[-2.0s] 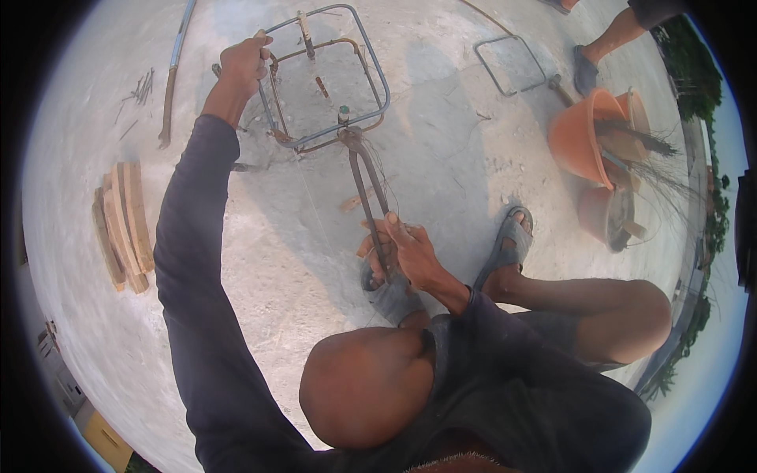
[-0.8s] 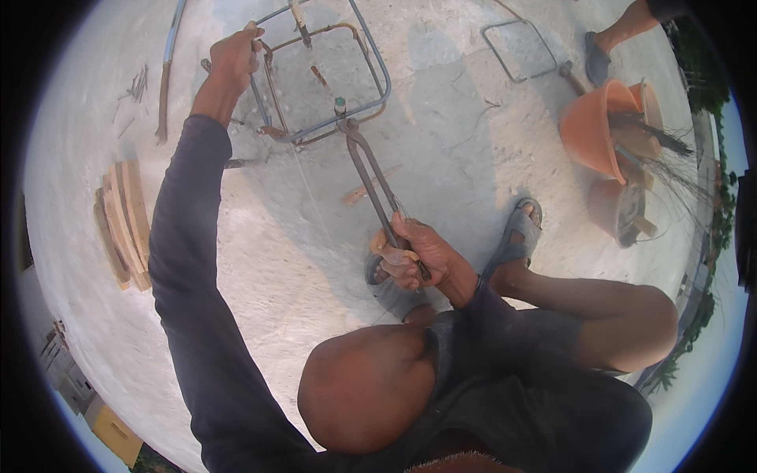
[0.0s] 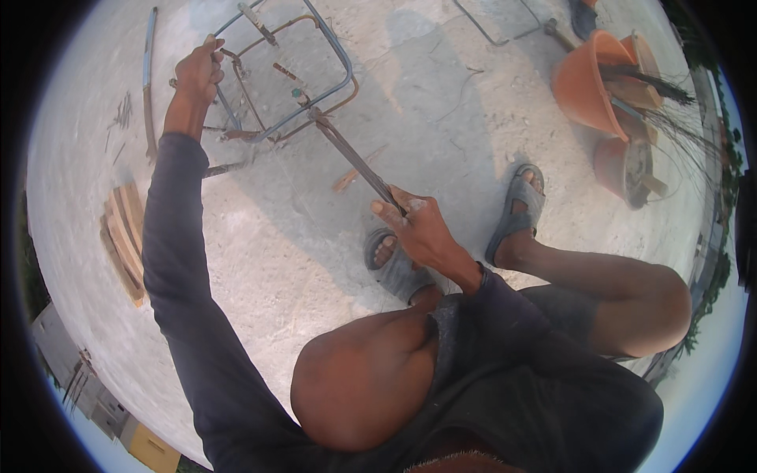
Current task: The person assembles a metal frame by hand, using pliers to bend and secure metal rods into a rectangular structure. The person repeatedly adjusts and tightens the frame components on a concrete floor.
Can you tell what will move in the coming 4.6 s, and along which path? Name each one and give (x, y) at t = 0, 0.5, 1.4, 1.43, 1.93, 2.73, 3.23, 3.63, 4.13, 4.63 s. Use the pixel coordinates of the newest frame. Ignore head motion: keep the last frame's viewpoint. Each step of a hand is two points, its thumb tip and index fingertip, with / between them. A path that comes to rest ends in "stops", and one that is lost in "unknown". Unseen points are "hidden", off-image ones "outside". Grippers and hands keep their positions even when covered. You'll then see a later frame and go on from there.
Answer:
long-handled steel pincer pliers: (352, 157) (348, 174) (366, 168) (363, 164) (372, 152) (398, 119) (572, 6) hidden hidden hidden
grey rectangular rebar stirrup: (282, 65) (283, 62) (280, 65) (281, 65) (281, 60) (278, 65) (296, 82) (305, 90) (292, 80) (272, 77)
left hand: (214, 36)/(224, 42) (213, 38)/(224, 43) (215, 36)/(233, 42) (216, 35)/(233, 42) (212, 36)/(228, 41) (211, 44)/(224, 47) (250, 78)/(247, 77) (257, 102)/(239, 106) (261, 71)/(243, 99) (231, 45)/(232, 78)
right hand: (375, 206)/(383, 198) (365, 231)/(348, 227) (402, 206)/(372, 229) (408, 203)/(376, 231) (399, 222)/(387, 232) (407, 159)/(405, 167) (612, 69)/(594, 92) unknown

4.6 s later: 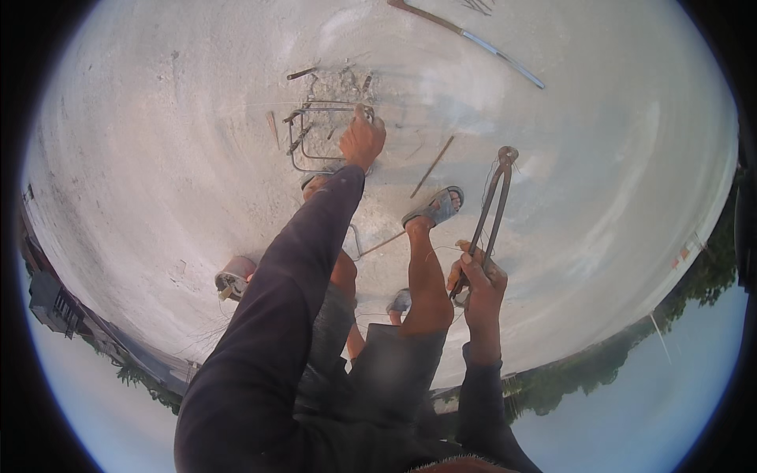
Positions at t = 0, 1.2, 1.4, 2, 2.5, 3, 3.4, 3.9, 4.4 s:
long-handled steel pincer pliers: (488, 218) (459, 33) (451, 16) (434, 30) (439, 43) stops
left hand: (375, 124)/(360, 107) (395, 133)/(382, 115) (394, 140)/(388, 123) (371, 154)/(361, 151) (372, 147)/(368, 153) (372, 149)/(368, 154) (368, 147)/(356, 142) (365, 149)/(355, 145) (364, 149)/(359, 149)
right hand: (467, 254)/(459, 245) (480, 57)/(493, 47) (468, 39)/(481, 28) (450, 47)/(457, 28) (318, 107)/(325, 95) (321, 108)/(331, 109) (317, 105)/(326, 109) (321, 110)/(324, 110) (448, 56)/(449, 47)

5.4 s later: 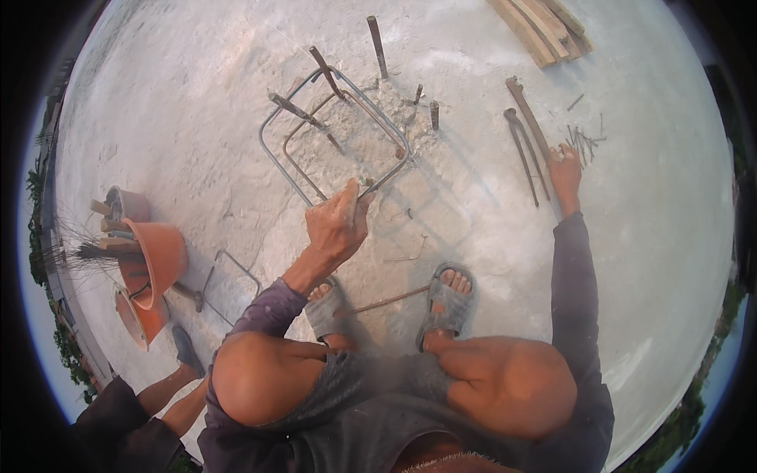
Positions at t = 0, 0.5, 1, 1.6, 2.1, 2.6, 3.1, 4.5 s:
long-handled steel pincer pliers: (526, 154) (526, 154) (525, 143) (540, 142) (579, 132) (519, 71) (454, 34) (550, 126)
thin tie wire: hidden hidden hidden hidden hidden (561, 116) (585, 82) (581, 92)
left hand: (368, 199)/(355, 180) (360, 194)/(354, 184) (364, 198)/(353, 181) (358, 191)/(353, 175) (569, 27)/(577, 41) outside outside (553, 77)/(555, 69)
right hand: (553, 149)/(562, 144) (551, 135)/(554, 131) (523, 144)/(532, 137) (540, 141)/(548, 134) (567, 118)/(593, 93) (550, 173)/(553, 78) (620, 152)/(601, 156) (592, 119)/(588, 107)

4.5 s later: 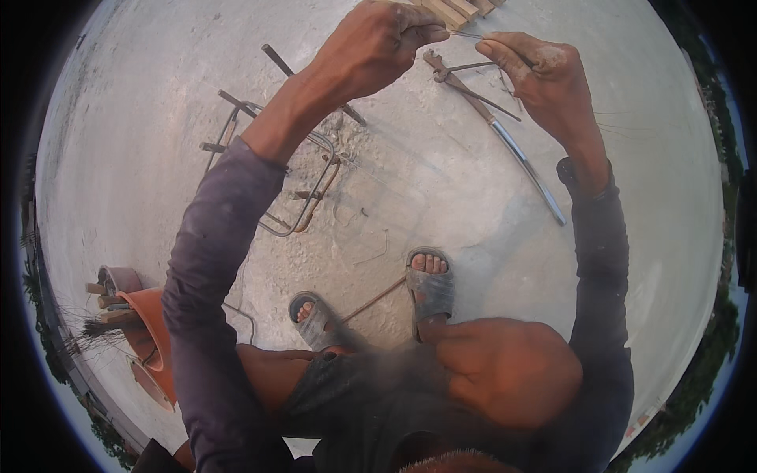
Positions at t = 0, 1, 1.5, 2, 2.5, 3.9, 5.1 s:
thin tie wire: (466, 34) (366, 179) (319, 195) (313, 193) (308, 199) (318, 211) (289, 190)
left hand: (431, 32)/(435, 25) (311, 208)/(300, 205) (305, 203)/(288, 175) (306, 212)/(296, 201) (304, 219)/(297, 216) (321, 227)/(322, 225) (273, 188)/(269, 194)
right hand: (484, 55)/(482, 46) (377, 202)/(380, 202) (327, 201)/(325, 198) (323, 200)/(326, 203) (315, 193)/(312, 201) (308, 185)/(310, 200) (302, 187)/(302, 201)

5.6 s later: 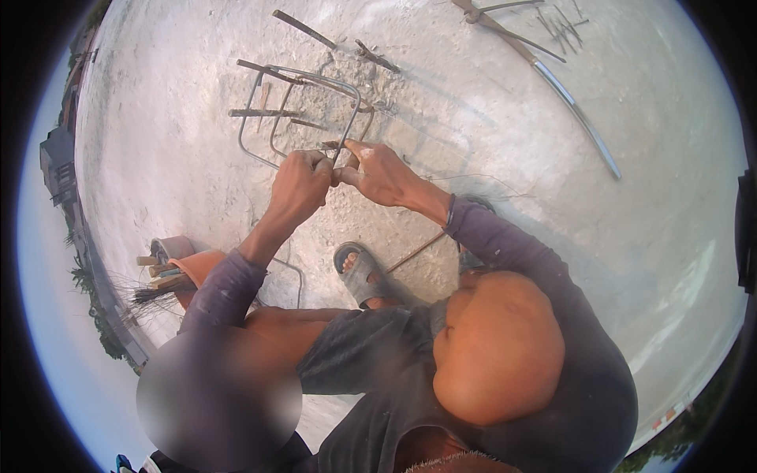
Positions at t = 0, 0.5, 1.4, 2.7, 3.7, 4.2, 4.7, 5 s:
thin tie wire: (335, 173) (330, 171) (353, 152) (379, 152) (337, 141) stops
left hand: (325, 165)/(329, 180) (325, 168)/(333, 163) (342, 152)/(331, 155) (348, 151)/(343, 162) (331, 132)/(337, 141) (332, 132)/(341, 135) stops
right hand: (334, 169)/(345, 152) (336, 175)/(358, 143) (358, 155)/(371, 161) (341, 89)/(383, 106) (341, 126)/(354, 154) (336, 130)/(352, 152) stops

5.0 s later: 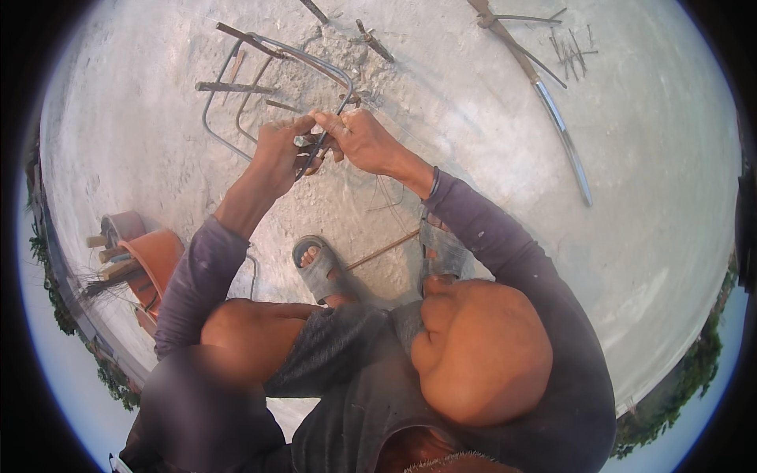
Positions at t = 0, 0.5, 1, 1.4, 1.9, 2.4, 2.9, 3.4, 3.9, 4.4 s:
long-handled steel pincer pliers: (524, 33) (524, 33) (524, 33) (524, 33) (524, 33) (524, 33) (524, 33) (524, 33) (524, 31) (505, 40)
thin tie wire: (315, 130) (313, 131) (312, 133) (319, 144) (322, 153) (369, 154) stops
left hand: (312, 114)/(319, 125) (310, 102)/(316, 126) (303, 112)/(311, 129) (318, 156)/(313, 126) (315, 158)/(309, 127) (317, 155)/(308, 129) (303, 160)/(301, 133) (323, 164)/(314, 133) stops
right hand: (316, 119)/(328, 144) (315, 118)/(336, 151) (318, 116)/(336, 146) (324, 130)/(342, 147) (326, 157)/(341, 142) (483, 109)/(498, 93) (547, 89)/(563, 72) (510, 52)/(505, 9) (504, 38)/(505, 10) (486, 35)/(497, 9)

